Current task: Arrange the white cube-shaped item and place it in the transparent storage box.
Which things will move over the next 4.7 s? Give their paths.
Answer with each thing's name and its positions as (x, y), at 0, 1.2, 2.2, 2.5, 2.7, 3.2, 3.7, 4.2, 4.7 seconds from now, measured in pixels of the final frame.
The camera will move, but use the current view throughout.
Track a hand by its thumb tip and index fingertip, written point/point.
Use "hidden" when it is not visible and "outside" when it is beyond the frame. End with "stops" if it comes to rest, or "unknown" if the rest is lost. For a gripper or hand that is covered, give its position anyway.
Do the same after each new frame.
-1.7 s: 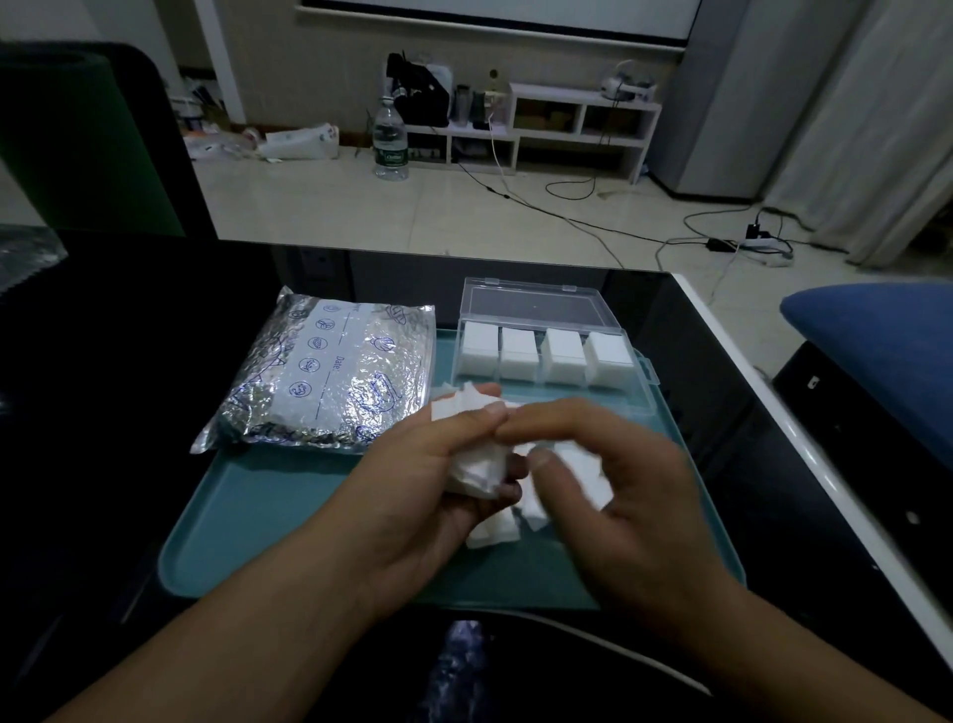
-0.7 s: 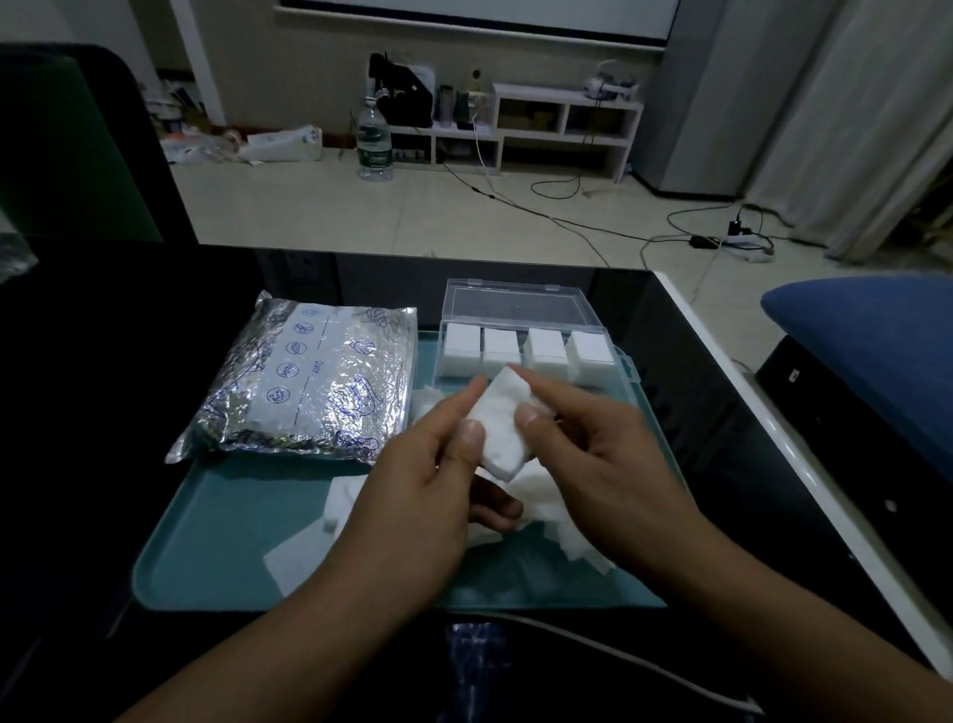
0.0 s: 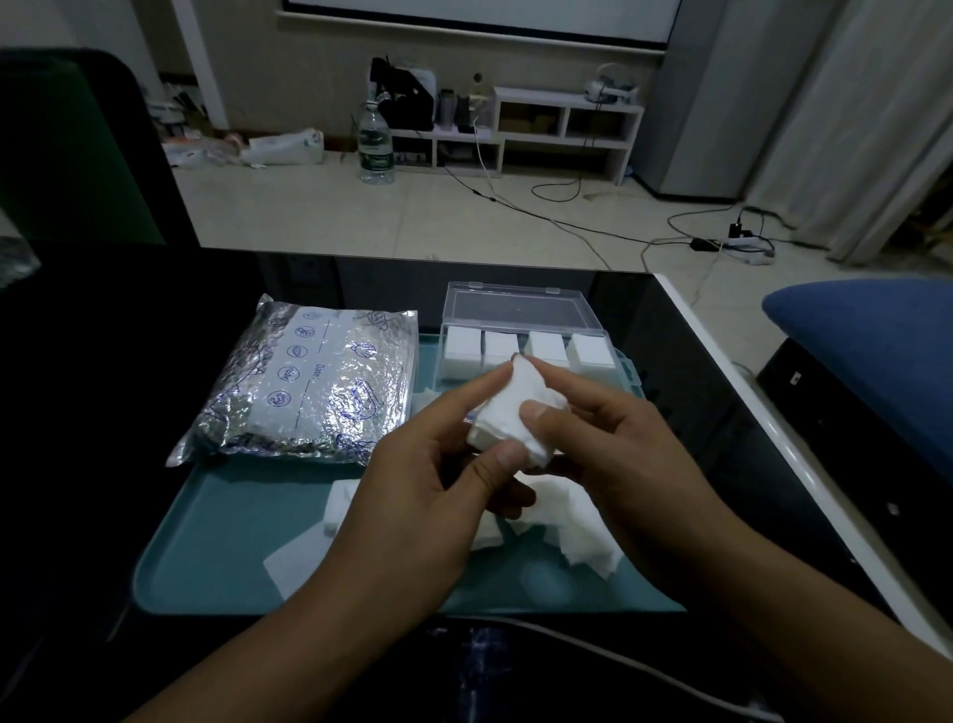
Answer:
stack of white cotton pads: (517, 413) (527, 425) (519, 436) (504, 441) (509, 446) (508, 425) (497, 436) (462, 436) (453, 432)
left hand: (524, 450)/(518, 361) (505, 425)/(498, 442) (466, 383)/(455, 404) (496, 427)/(489, 438) (493, 427)/(485, 432) (491, 424)/(486, 365) (492, 429)/(491, 428) (456, 424)/(448, 422) (446, 416)/(443, 413)
right hand: (529, 414)/(501, 367) (501, 433)/(522, 366) (539, 402)/(516, 368) (529, 407)/(524, 370) (546, 395)/(534, 383) (508, 416)/(479, 472) (496, 407)/(488, 468) (522, 504)/(531, 433) (537, 471)/(532, 436)

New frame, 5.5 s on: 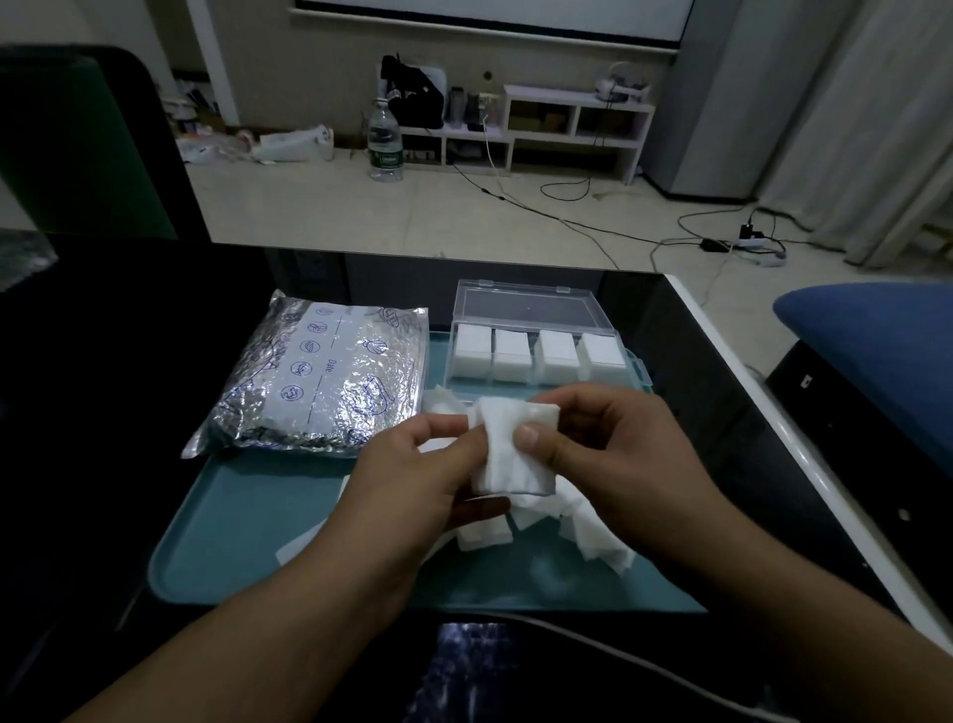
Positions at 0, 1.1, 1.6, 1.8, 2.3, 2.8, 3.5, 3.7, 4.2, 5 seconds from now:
stack of white cotton pads: (508, 446) (513, 450) (499, 451) (491, 444) (517, 438) (524, 432) (507, 429) (502, 429) (464, 418) (460, 421)
white cotton pad: hidden hidden hidden hidden hidden hidden hidden hidden (534, 485) (549, 452)
left hand: (500, 424)/(495, 428) (499, 415)/(520, 393) (477, 409)/(483, 375) (513, 437)/(476, 389) (487, 423)/(493, 414) (519, 427)/(560, 443) (496, 422)/(479, 399) (509, 435)/(500, 425) (469, 424)/(463, 424) (463, 423)/(454, 420)
right hand: (518, 437)/(516, 426) (534, 410)/(527, 394) (514, 434)/(501, 474) (513, 436)/(482, 463) (536, 420)/(502, 425) (546, 415)/(505, 438) (529, 420)/(508, 412) (524, 417)/(507, 409) (532, 487)/(552, 469) (566, 418)/(577, 436)

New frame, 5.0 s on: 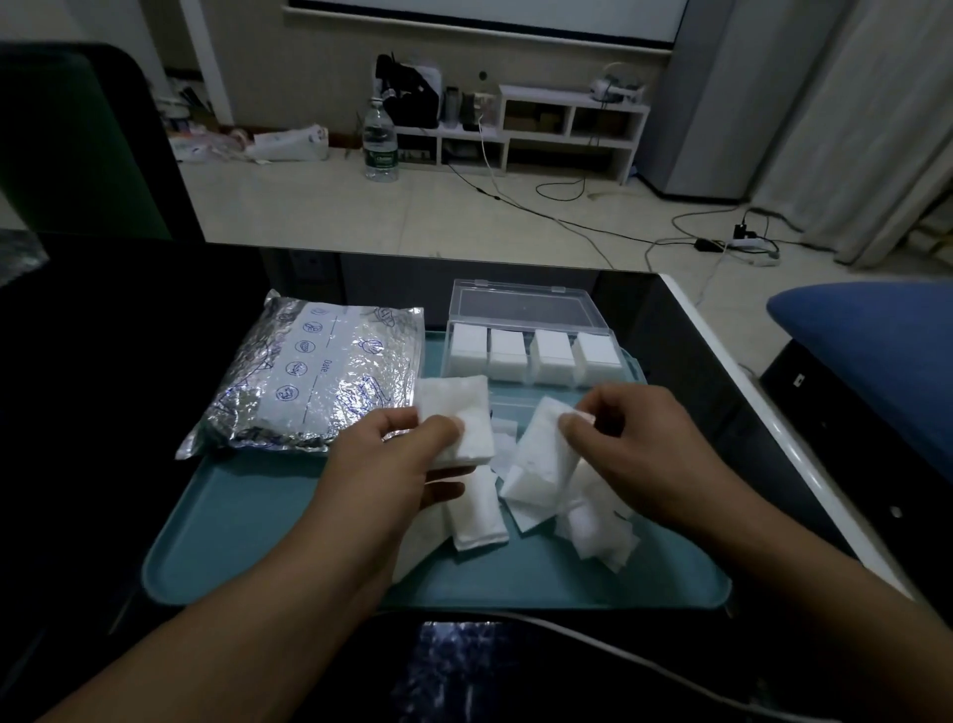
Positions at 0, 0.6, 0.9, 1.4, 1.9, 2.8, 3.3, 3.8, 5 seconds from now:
stack of white cotton pads: (456, 420) (498, 436) (510, 431) (508, 435) (488, 423) (472, 426) (499, 439) (512, 438) (492, 433)
white cotton pad: (545, 452) (515, 436) (517, 429) hidden hidden hidden hidden hidden hidden
white cotton pad: hidden hidden hidden hidden hidden (562, 404) (521, 436) (518, 431) hidden
left hand: (459, 423)/(449, 419) (502, 439)/(492, 431) (483, 430)/(499, 432) (482, 438)/(499, 429) (490, 432)/(475, 424) (475, 428)/(456, 423) (501, 441)/(499, 433) (504, 416)/(505, 432) (471, 419)/(504, 417)
right hand: (562, 417)/(572, 435) (518, 409)/(520, 409) (518, 402)/(521, 402) (514, 407)/(520, 407) (579, 384)/(578, 382) (563, 395)/(563, 410) (508, 435)/(514, 438) (507, 433)/(530, 435) (495, 413)/(476, 455)

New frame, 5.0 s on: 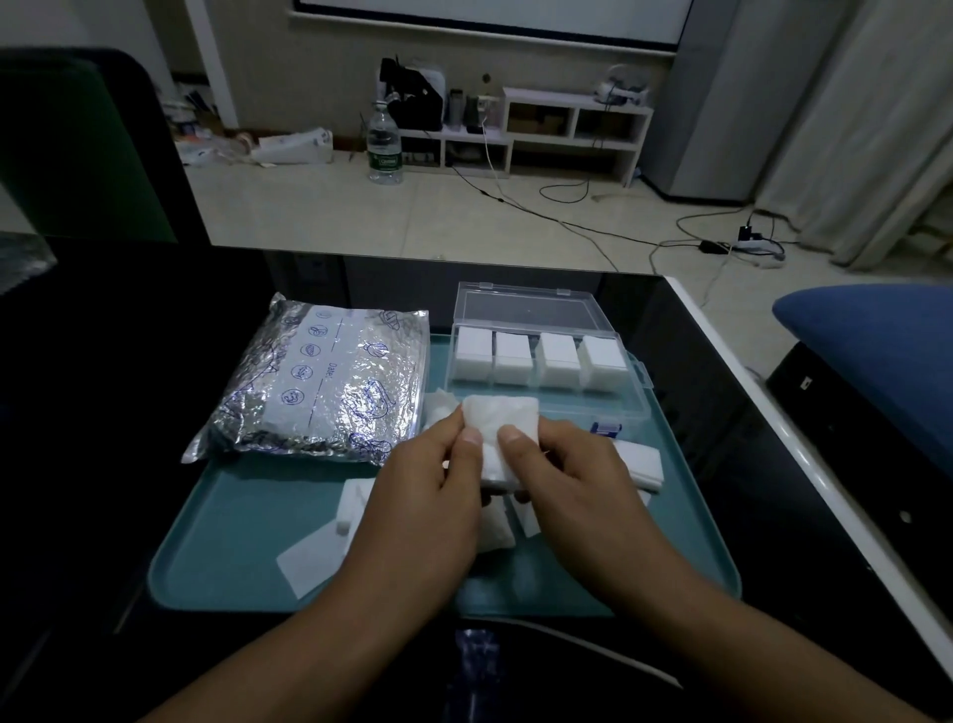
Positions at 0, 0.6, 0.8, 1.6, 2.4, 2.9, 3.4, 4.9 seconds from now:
stack of white cotton pads: (499, 438) (495, 382) (492, 347) (473, 382) stops
left hand: (477, 424)/(511, 422) (470, 353)/(473, 331) (415, 346)/(436, 327) (451, 418)/(477, 370) (461, 405)/(484, 349) (503, 568)/(499, 521) (505, 496)/(495, 489) (490, 407)/(539, 430)
right hand: (502, 417)/(482, 460) (505, 378)/(502, 391) (493, 341)/(512, 349) (484, 358)/(502, 393) (524, 328)/(529, 377) (546, 522)/(552, 458) (549, 502)/(547, 443) (579, 411)/(572, 415)

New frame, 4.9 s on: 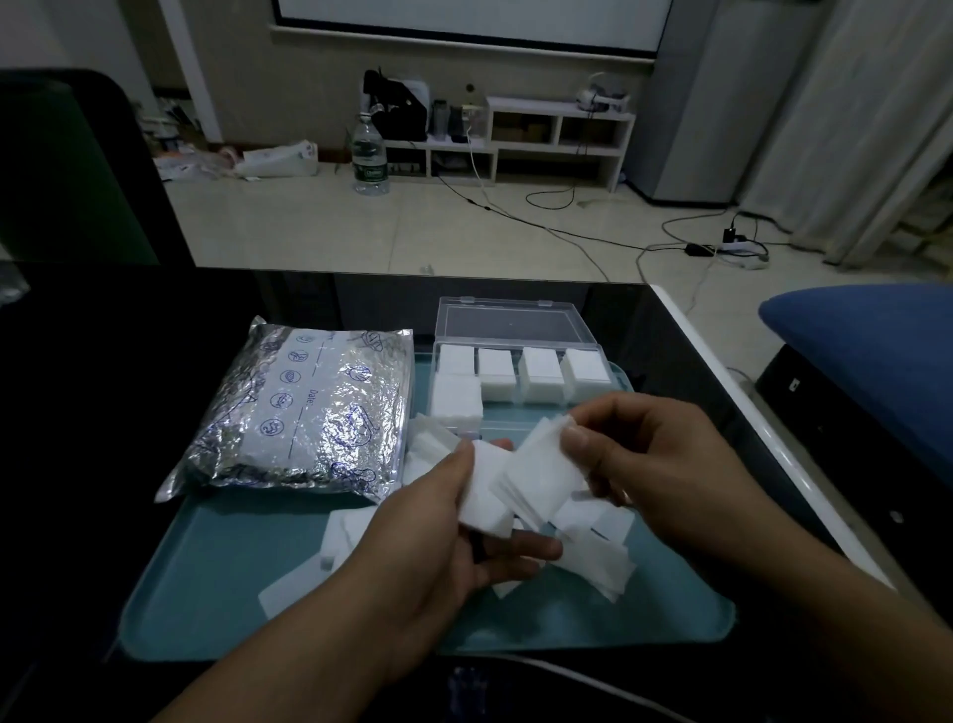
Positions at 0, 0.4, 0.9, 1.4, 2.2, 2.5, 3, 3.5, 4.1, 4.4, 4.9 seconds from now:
stack of white cotton pads: (487, 489) (490, 505) (510, 503) (482, 494) (478, 504) (496, 524) (485, 501) (483, 495) (467, 499) (472, 496) (481, 493)
white cotton pad: hidden hidden hidden hidden (530, 484) (500, 524) hidden hidden hidden hidden hidden
white cotton pad: hidden hidden hidden hidden hidden hidden hidden (608, 473) (617, 510) (574, 467) hidden
left hand: (473, 434)/(525, 455) (471, 443)/(521, 445) (494, 445)/(558, 462) (465, 427)/(525, 437) (458, 433)/(513, 454) (485, 443)/(542, 470) (470, 427)/(520, 436) (470, 437)/(515, 440) (458, 434)/(501, 446) (459, 433)/(503, 440) (464, 426)/(517, 434)
right hand: (564, 437)/(556, 442) (487, 531)/(501, 389) (477, 570)/(490, 396) (569, 439)/(575, 366) (557, 463)/(548, 455) (511, 483)/(498, 453) (475, 566)/(488, 387) (609, 479)/(625, 446) (620, 496)/(641, 500) (582, 453)/(595, 482) (557, 428)/(570, 451)

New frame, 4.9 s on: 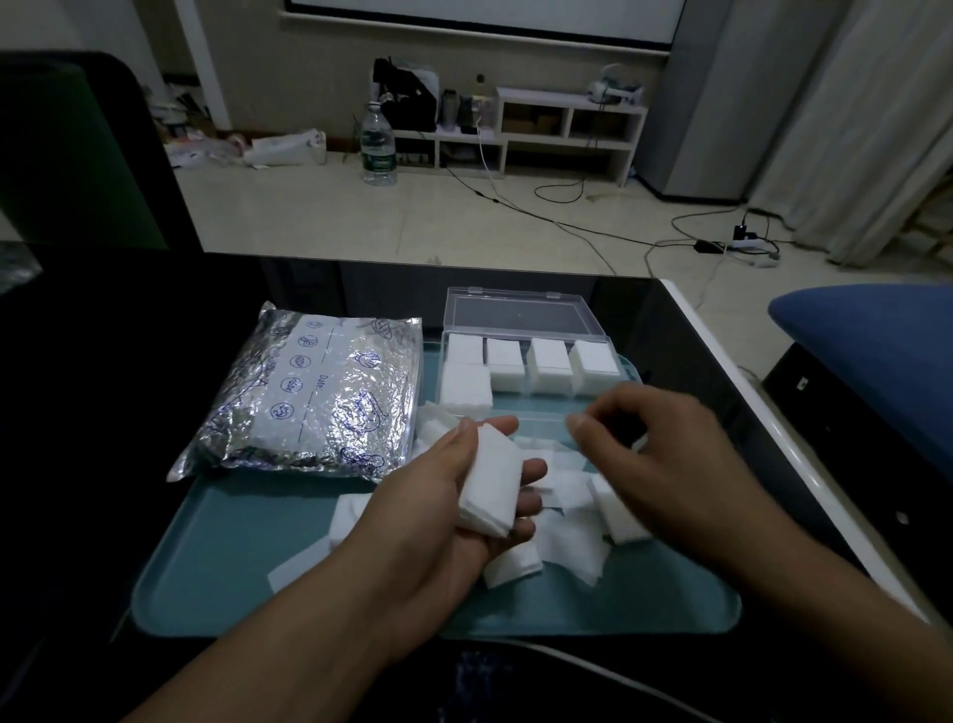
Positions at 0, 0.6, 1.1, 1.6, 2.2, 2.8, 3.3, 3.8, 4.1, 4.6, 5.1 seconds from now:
stack of white cotton pads: (490, 480) (481, 477) (477, 476) (499, 492) (493, 483) (508, 484) (508, 493) (505, 487) (509, 496) (504, 495) (480, 470)
white cotton pad: hidden (629, 502) (636, 492) (531, 462) hidden hidden hidden hidden hidden hidden hidden
left hand: (474, 414)/(527, 422) (464, 415)/(513, 427) (461, 413)/(508, 426) (487, 422)/(536, 436) (484, 419)/(526, 423) (509, 436)/(530, 414) (513, 430)/(561, 443) (493, 425)/(544, 428) (538, 429)/(572, 443) (531, 525)/(593, 474) (477, 389)/(519, 391)
right hand: (568, 417)/(580, 440) (609, 506)/(598, 465) (619, 474)/(595, 448) (540, 449)/(531, 426) (489, 533)/(489, 385) (494, 542)/(502, 373) (493, 551)/(492, 380) (497, 543)/(495, 377) (495, 544)/(493, 378) (526, 469)/(499, 447) (612, 428)/(599, 430)

